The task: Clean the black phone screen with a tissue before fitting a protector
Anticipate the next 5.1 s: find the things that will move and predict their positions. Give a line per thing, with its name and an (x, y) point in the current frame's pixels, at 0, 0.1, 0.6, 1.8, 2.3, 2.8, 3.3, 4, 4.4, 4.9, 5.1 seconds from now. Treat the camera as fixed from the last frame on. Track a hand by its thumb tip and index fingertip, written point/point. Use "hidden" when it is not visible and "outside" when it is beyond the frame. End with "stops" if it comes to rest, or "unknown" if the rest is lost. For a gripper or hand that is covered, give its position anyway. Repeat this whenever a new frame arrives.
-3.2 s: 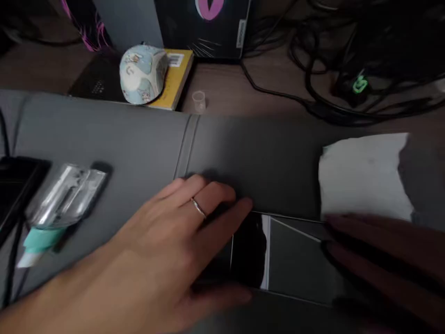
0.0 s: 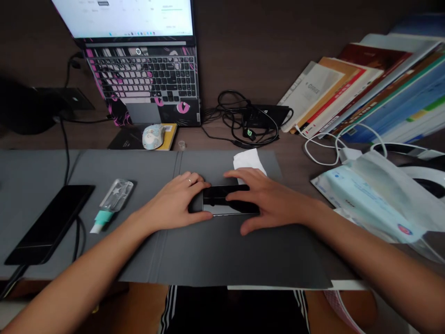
white folded tissue: (249, 164) (249, 164) (249, 164) (240, 202) (230, 207) (228, 198) (224, 203) (221, 207) (223, 202) stops
left hand: (211, 214)/(212, 187) (212, 215)/(212, 188) (212, 214)/(212, 189) (210, 214)/(214, 188) (210, 214)/(215, 188) (211, 214)/(215, 188) (210, 214)/(216, 177) (214, 218)/(220, 183) (212, 206)/(220, 183) (210, 202)/(218, 182) (207, 201)/(216, 181)
right hand: (239, 233)/(225, 201) (227, 231)/(214, 201) (253, 231)/(241, 201) (240, 199)/(235, 200) (231, 205)/(223, 204) (226, 221)/(218, 201) (224, 239)/(211, 202) (228, 232)/(213, 205) (223, 219)/(211, 206) (227, 227)/(212, 207) (232, 223)/(210, 205)

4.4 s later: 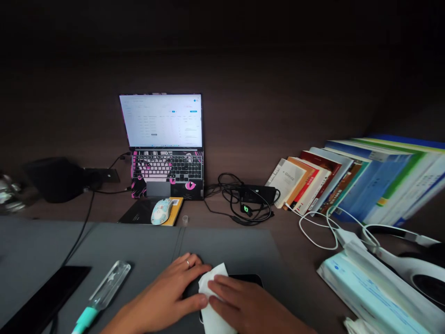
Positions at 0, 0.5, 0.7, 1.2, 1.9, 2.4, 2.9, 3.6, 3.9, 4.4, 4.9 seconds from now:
white folded tissue: (217, 300) (216, 303) (216, 303) (221, 303) (216, 278) (217, 295) (218, 316) (227, 319) (226, 315) (222, 309) (223, 305)
left hand: (205, 306)/(214, 271) (203, 300)/(212, 270) (199, 297)/(210, 267) (199, 285)/(209, 269) unknown
right hand: (217, 332)/(204, 307) outside/(205, 308) outside/(202, 305) outside/(210, 311) outside/(210, 308) unknown

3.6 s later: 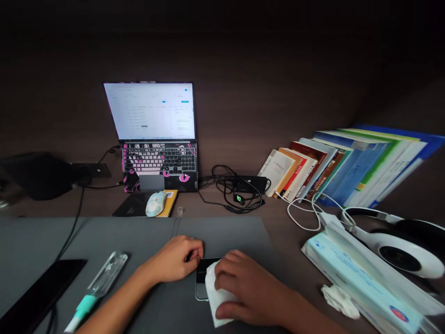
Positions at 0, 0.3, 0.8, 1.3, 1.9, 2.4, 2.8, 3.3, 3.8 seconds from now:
white folded tissue: (221, 293) (220, 290) (217, 285) (218, 282) (215, 290) (214, 286) (217, 268) (229, 259) (230, 257)
left hand: (194, 258)/(199, 262) (195, 258)/(198, 262) (194, 257)/(197, 262) (194, 258)/(197, 262) (194, 258)/(197, 262) (195, 255)/(198, 260) (203, 263)/(207, 248) (205, 271)/(207, 243) (205, 271)/(207, 244)
right hand: (214, 325)/(215, 294) (214, 326)/(212, 292) (213, 321)/(207, 287) (214, 312)/(209, 287) (218, 294)/(212, 288) (218, 300)/(210, 285) (220, 280)/(212, 269) (231, 271)/(222, 259) (232, 264)/(226, 256)

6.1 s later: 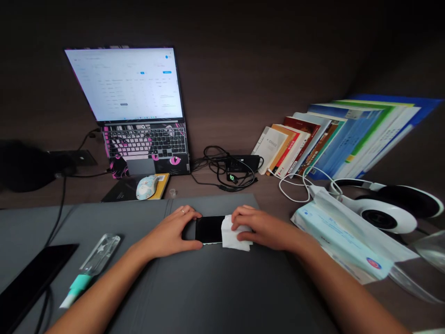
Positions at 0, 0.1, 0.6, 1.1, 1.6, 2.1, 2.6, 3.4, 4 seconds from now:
white folded tissue: (236, 232) (237, 233) (230, 230) (228, 235) (231, 231) (232, 230) (228, 237) (231, 226) (232, 225)
right hand: (237, 237)/(234, 235) (238, 235)/(235, 236) (233, 234)/(229, 234) (228, 233)/(227, 237) (231, 231)/(231, 237) (231, 232)/(232, 238) (229, 235)/(231, 240) (229, 229)/(230, 234) (228, 230)/(228, 232)

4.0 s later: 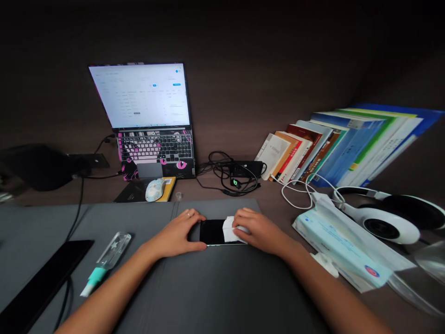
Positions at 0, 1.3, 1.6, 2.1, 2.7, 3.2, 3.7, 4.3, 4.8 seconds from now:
white folded tissue: (235, 229) (234, 225) (235, 219) (231, 226) (230, 223) (234, 226) (228, 226) (219, 228) (223, 236)
right hand: (231, 234)/(231, 236) (239, 231)/(233, 237) (231, 234)/(234, 241) (227, 237)/(233, 240) (227, 237)/(232, 238) (227, 238)/(231, 240) (223, 246)/(223, 238) (220, 255)/(224, 249) (221, 251)/(222, 241)

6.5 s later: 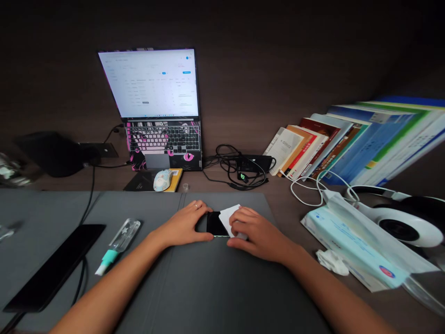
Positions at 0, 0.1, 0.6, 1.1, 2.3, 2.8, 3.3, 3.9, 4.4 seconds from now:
white folded tissue: (232, 221) (231, 221) (217, 221) (225, 224) (220, 221) (220, 225) (229, 219) (248, 220) (253, 230)
left hand: (212, 236)/(214, 214) (212, 237)/(215, 214) (213, 237)/(214, 217) (212, 237)/(215, 215) (212, 236)/(218, 204) (212, 237)/(218, 209) (212, 237)/(217, 211) stops
right hand: (227, 244)/(233, 239) (226, 246)/(228, 236) (224, 267)/(215, 235) (222, 251)/(222, 238) (222, 256)/(215, 231) (222, 254)/(215, 232) (233, 225)/(230, 227) (244, 226)/(247, 230) (248, 232)/(251, 237)

